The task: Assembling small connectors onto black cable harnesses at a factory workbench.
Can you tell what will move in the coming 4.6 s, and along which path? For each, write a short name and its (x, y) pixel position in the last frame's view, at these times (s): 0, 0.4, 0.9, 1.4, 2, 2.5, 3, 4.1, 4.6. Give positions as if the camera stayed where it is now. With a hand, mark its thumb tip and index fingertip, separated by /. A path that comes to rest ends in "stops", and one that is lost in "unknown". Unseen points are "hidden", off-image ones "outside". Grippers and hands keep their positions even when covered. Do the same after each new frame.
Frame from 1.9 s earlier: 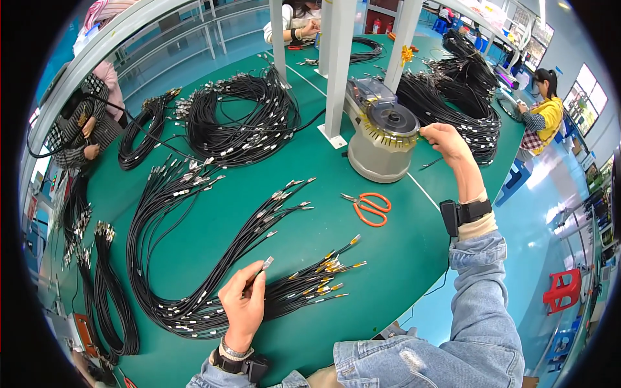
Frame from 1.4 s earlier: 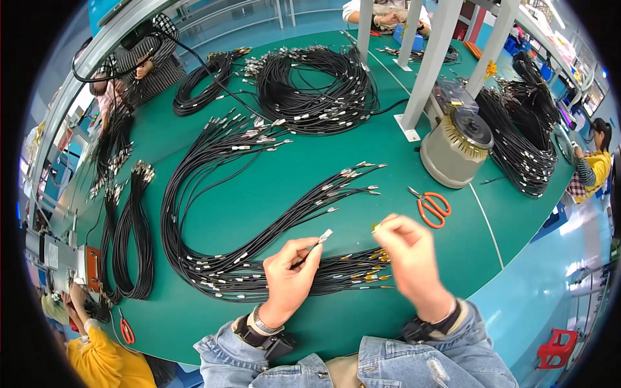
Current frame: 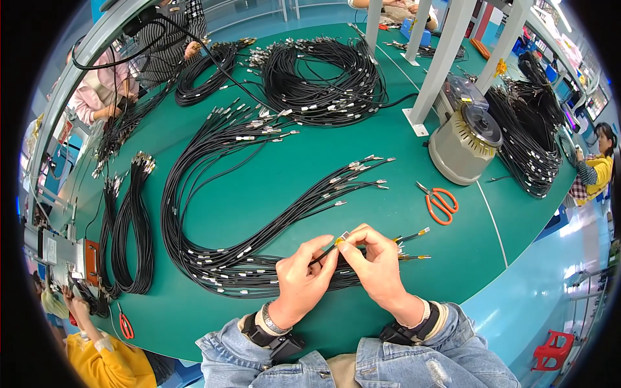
left hand: (333, 252)/(330, 241) (327, 248)/(332, 235) (331, 250)/(329, 242) (329, 250)/(324, 249) (326, 249)/(324, 250) (326, 247)/(328, 252) (325, 247)/(328, 261) (333, 253)/(330, 249) (333, 248)/(342, 259)

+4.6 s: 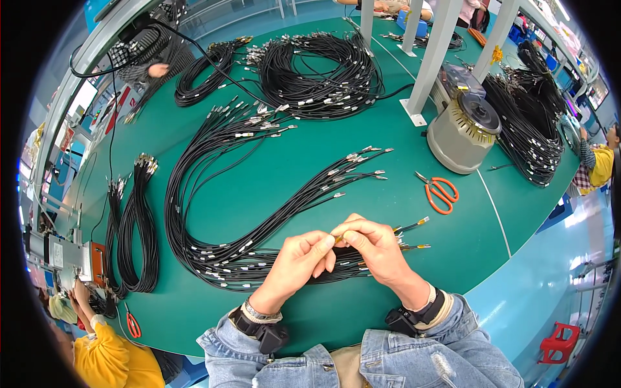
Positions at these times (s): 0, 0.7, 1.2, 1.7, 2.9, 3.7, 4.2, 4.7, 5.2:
black cable with metal connector: (335, 240) (350, 245) (368, 243) (368, 243) hidden hidden hidden hidden hidden
black cable with metal connector: (327, 199) (327, 199) (333, 209) (338, 220) (330, 238) (332, 239) stops
small piece of yellow tape: (339, 238) (358, 243) (380, 241) (380, 241) hidden hidden hidden hidden hidden
small piece of yellow tape: hidden hidden hidden (497, 136) (338, 233) stops
left hand: (331, 239)/(341, 250) (313, 219)/(313, 212) (319, 219)/(314, 218) (327, 229)/(326, 226) (334, 239)/(331, 235) (334, 240)/(330, 237) (334, 241)/(330, 238) (334, 241)/(331, 238) (333, 241)/(335, 231)
right hand: (346, 237)/(333, 234) (368, 242)/(365, 240) (396, 220)/(392, 217) (502, 137)/(498, 139) (343, 241)/(341, 240) (343, 239)/(343, 239) unknown

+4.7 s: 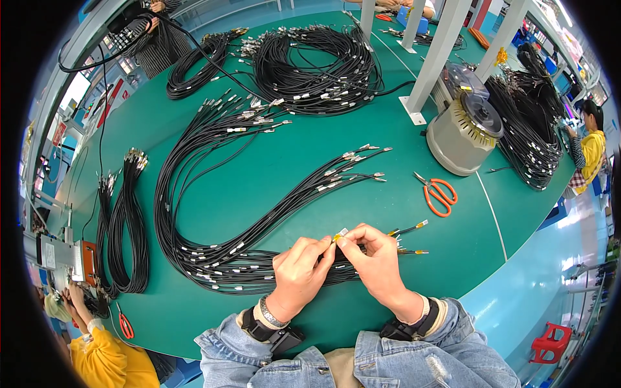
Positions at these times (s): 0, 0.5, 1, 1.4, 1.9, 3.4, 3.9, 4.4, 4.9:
black cable with metal connector: (331, 243) (333, 242) (324, 244) (322, 242) (321, 241) (325, 246) (321, 248) (324, 247) (346, 251)
small piece of yellow tape: (338, 238) (338, 238) (332, 238) (333, 236) (330, 234) (330, 242) (321, 245) (329, 243) (353, 250)
left hand: (329, 244)/(327, 242) (328, 244)/(331, 235) (328, 244)/(327, 234) (327, 245)/(326, 237) (324, 242)/(320, 239) (321, 242)/(327, 254) (311, 246)/(313, 259) (328, 245)/(329, 236) (317, 236)/(313, 227)
right hand: (340, 242)/(340, 243) (340, 242)/(339, 243) (338, 243)/(336, 243) (337, 244)/(336, 239) (334, 245)/(335, 237) (332, 243)/(332, 242) (327, 244)/(325, 239) (340, 247)/(335, 242) (360, 250)/(356, 245)

